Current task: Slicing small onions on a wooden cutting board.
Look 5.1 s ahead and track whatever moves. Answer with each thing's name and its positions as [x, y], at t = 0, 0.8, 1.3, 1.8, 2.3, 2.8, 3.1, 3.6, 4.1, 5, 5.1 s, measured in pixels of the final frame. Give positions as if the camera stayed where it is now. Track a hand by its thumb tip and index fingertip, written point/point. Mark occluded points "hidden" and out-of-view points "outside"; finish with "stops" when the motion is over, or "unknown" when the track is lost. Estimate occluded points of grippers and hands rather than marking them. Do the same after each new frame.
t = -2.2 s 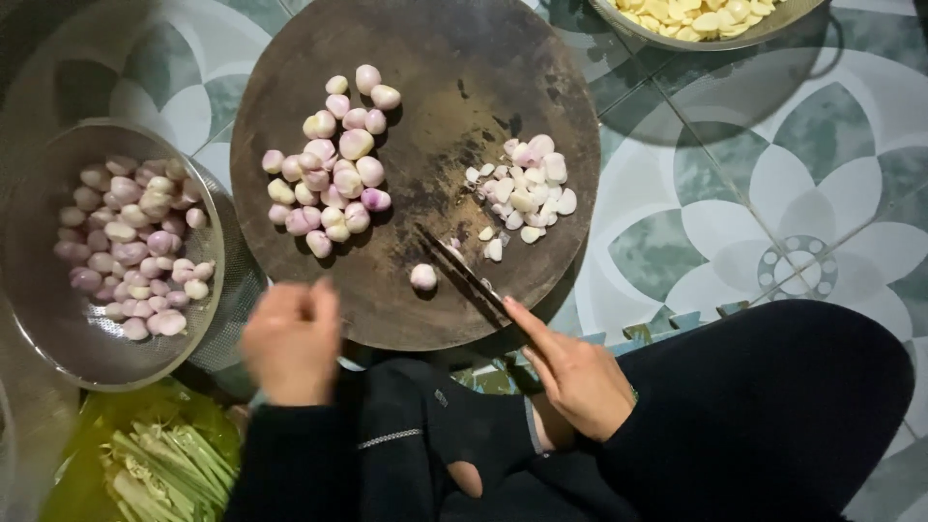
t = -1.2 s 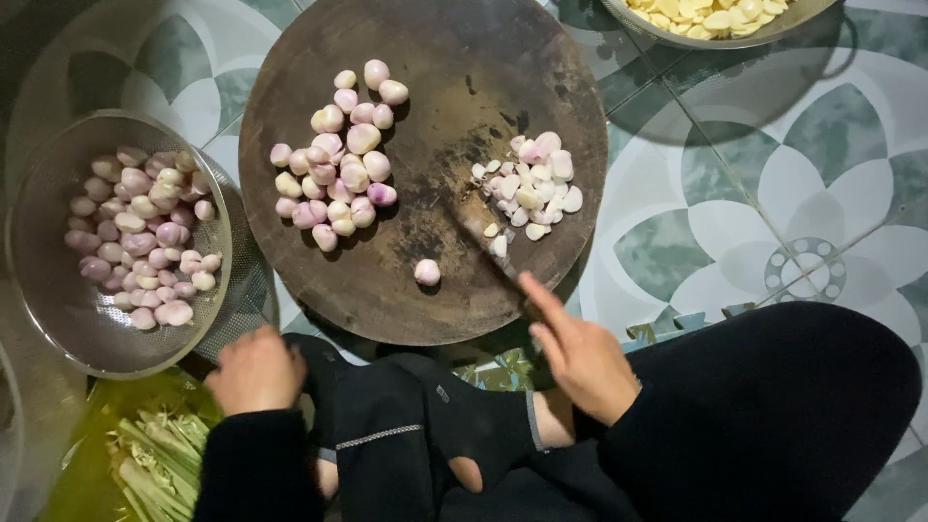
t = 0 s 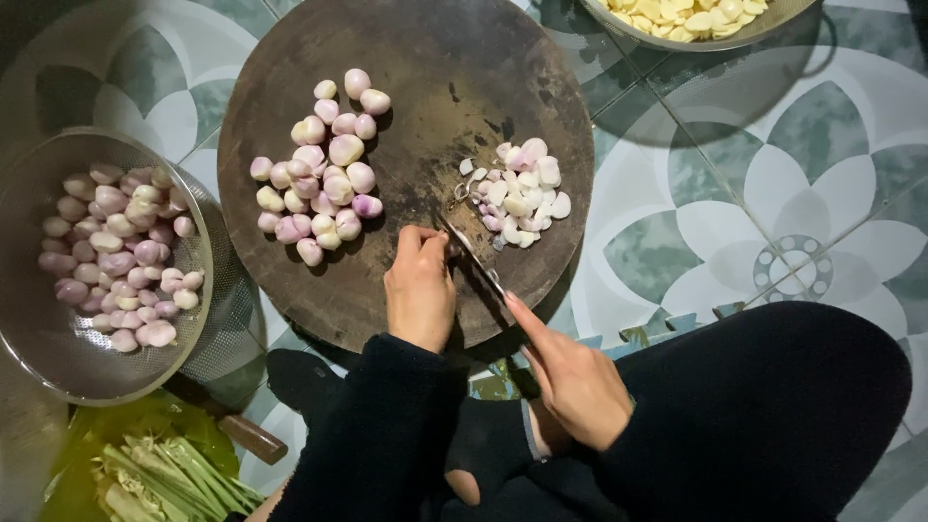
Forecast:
dark-bladed kitchen knife: [476, 261] [468, 244] [453, 245] [453, 248] [454, 248] [463, 261] [460, 252] [455, 251] [459, 259] [475, 263] [488, 252]
left hand: [437, 261]/[443, 242] [434, 251]/[443, 251] [434, 254]/[440, 247] [434, 255]/[439, 248] [435, 260]/[438, 245] [436, 256]/[437, 247] [433, 255]/[438, 254] [434, 257]/[438, 253] [433, 261]/[435, 247] [370, 222]/[373, 195] [372, 203]/[373, 202]
right hand: [531, 355]/[515, 293] [520, 326]/[506, 269] [509, 322]/[491, 266] [505, 327]/[486, 274] [509, 328]/[492, 276] [521, 342]/[502, 285] [517, 330]/[495, 274] [514, 324]/[492, 268] [516, 340]/[498, 281] [530, 334]/[515, 282] [539, 324]/[526, 264]

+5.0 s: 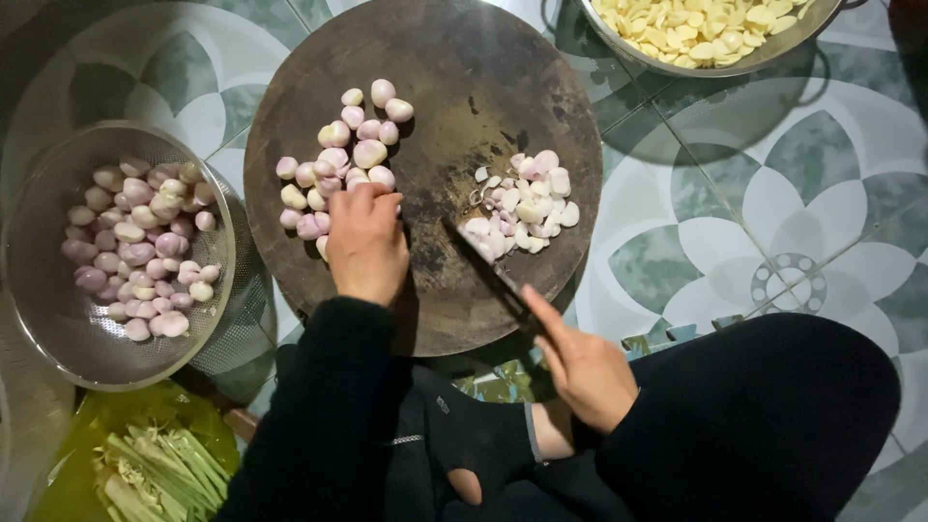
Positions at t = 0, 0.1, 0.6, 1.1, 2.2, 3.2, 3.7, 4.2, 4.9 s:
dark-bladed kitchen knife: [492, 267] [504, 256] [502, 250] [496, 252] [490, 263] [486, 263] [481, 252] [467, 249] [476, 264]
purple peeled shallot: [391, 207] [392, 207] [394, 208] [441, 225] [457, 244] stops
left hand: [393, 223]/[398, 197] [395, 205]/[397, 203] [409, 224]/[383, 190] [440, 236]/[432, 230] [456, 257]/[451, 243] [445, 268]/[451, 245] [443, 252]/[453, 251] [441, 252]/[451, 252] [442, 261]/[447, 245]
right hand: [542, 338]/[530, 287] [552, 328]/[541, 269] [546, 328]/[537, 270] [543, 330]/[532, 274] [541, 334]/[525, 280] [542, 352]/[527, 296] [534, 332]/[518, 277] [517, 324]/[502, 268] [530, 334]/[515, 281]

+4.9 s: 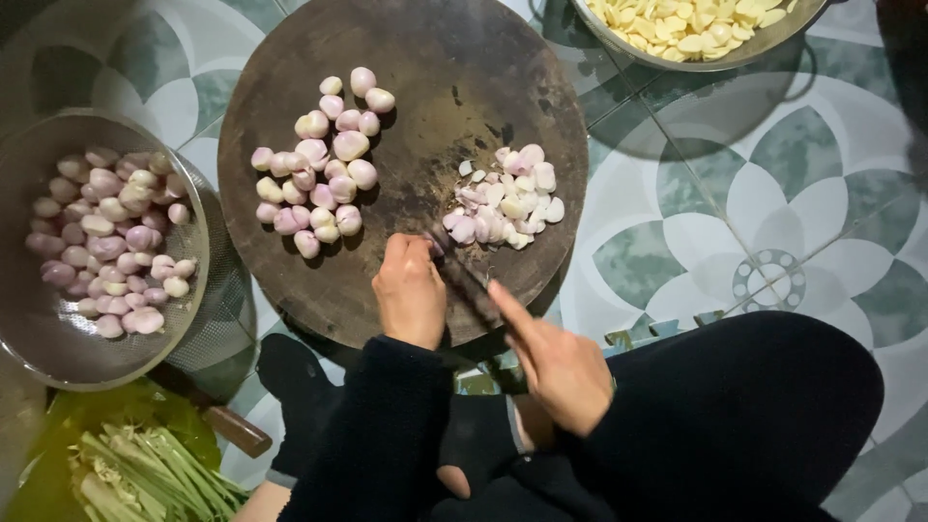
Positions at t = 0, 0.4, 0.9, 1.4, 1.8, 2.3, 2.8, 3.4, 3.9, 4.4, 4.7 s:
dark-bladed kitchen knife: [458, 267] [439, 246] [452, 259] [442, 245] [461, 267] [452, 257] [463, 271] [487, 235] [470, 255] [470, 273] [486, 247]
cream-pink peeled shallot: [342, 188] [342, 188] [342, 188] [342, 188] [342, 188] [342, 188] [342, 188] hidden hidden [386, 228] [427, 236]
left hand: [424, 263]/[429, 247] [424, 259]/[430, 246] [424, 256]/[428, 245] [428, 254]/[435, 248] [428, 255]/[435, 249] [426, 255]/[435, 250] [436, 244]/[430, 241] [378, 186]/[372, 163] [404, 218]/[402, 199] [378, 223]/[371, 203] [429, 245]/[435, 244]
right hand: [513, 337]/[498, 284] [491, 323]/[474, 272] [508, 343]/[490, 287] [488, 321]/[469, 272] [516, 349]/[497, 294] [501, 334]/[485, 282] [516, 341]/[497, 287] [535, 309]/[523, 254] [524, 327]/[511, 271] [518, 336]/[517, 312] [527, 322]/[533, 296]

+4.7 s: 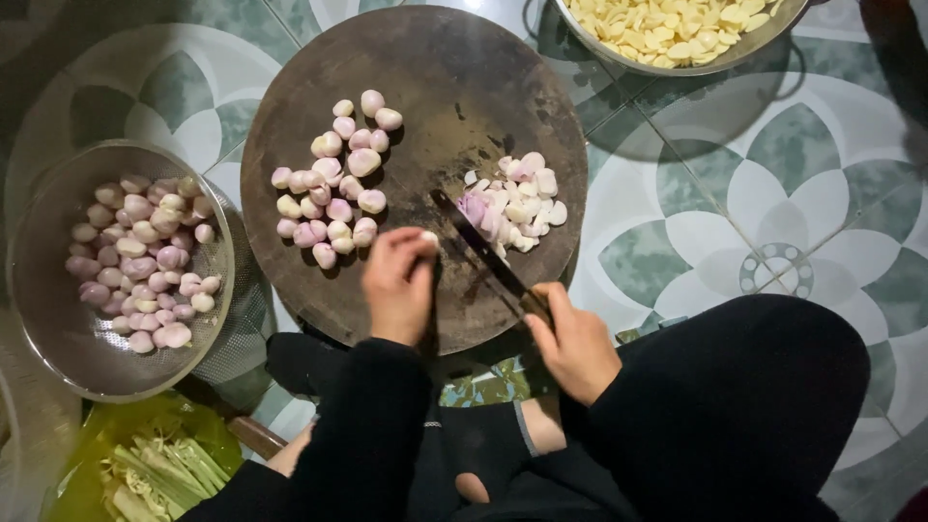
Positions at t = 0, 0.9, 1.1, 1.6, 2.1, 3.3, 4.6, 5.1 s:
dark-bladed kitchen knife: [484, 251] [477, 270] [469, 264] [468, 270] [467, 272] [461, 274] [465, 280] [447, 264]
cream-pink peeled shallot: [426, 241] [446, 257] [447, 260] [441, 259] [441, 260] [439, 264] [435, 264] hidden
left hand: [430, 251]/[436, 249] [433, 263]/[438, 251] stops
right hand: [527, 321]/[531, 297] [533, 350]/[519, 295] [523, 343]/[509, 290] [531, 355]/[514, 302] [527, 357]/[506, 303] [519, 350]/[502, 298] [521, 359]/[503, 304] [498, 335]/[485, 288]

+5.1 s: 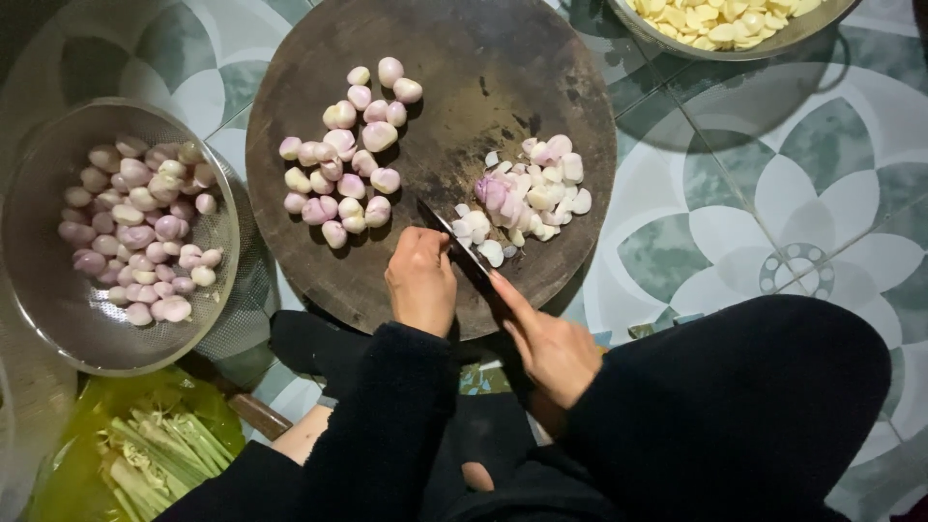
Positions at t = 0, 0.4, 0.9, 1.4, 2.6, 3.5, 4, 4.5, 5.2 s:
dark-bladed kitchen knife: [461, 249] [479, 265] [468, 256] [458, 244] [490, 249] [470, 253] [465, 272] [498, 238] [490, 264]
pink and white peeled shallot: [384, 180] [384, 180] [384, 180] [384, 180] [384, 180] [384, 180] [384, 180] [443, 230] [439, 224]
left hand: [440, 251]/[445, 241] [440, 251]/[442, 243] [441, 251]/[445, 246] [451, 252]/[449, 244] [441, 254]/[441, 243] [439, 253]/[443, 252] [392, 203]/[384, 174] [453, 241]/[440, 219] [441, 230]/[431, 215]
right hand: [510, 326]/[501, 276] [532, 350]/[519, 294] [521, 336]/[505, 281] [507, 323]/[491, 268] [538, 327]/[523, 270] [513, 317]/[499, 270] [525, 335]/[505, 287] [542, 318]/[533, 263] [536, 325]/[522, 277]

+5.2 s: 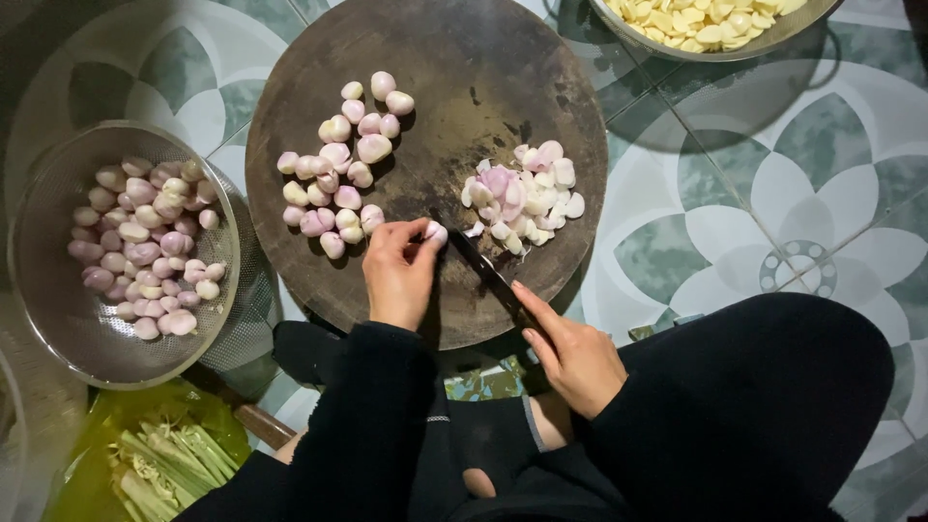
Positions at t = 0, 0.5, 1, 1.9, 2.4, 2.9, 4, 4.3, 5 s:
dark-bladed kitchen knife: [486, 271] [473, 259] [454, 245] [463, 268] [465, 267] [464, 265] [459, 263] [455, 265] [448, 252]
left hand: [437, 239]/[427, 225] [437, 248]/[431, 235] [422, 243]/[430, 240] [420, 255]/[424, 239] stops
right hand: [533, 330]/[518, 282] [529, 333]/[510, 283] [505, 318]/[489, 266] [509, 344]/[499, 292] [514, 349]/[496, 296] [517, 348]/[499, 294] [512, 348]/[499, 292] [503, 344]/[491, 291] [493, 335]/[479, 281]

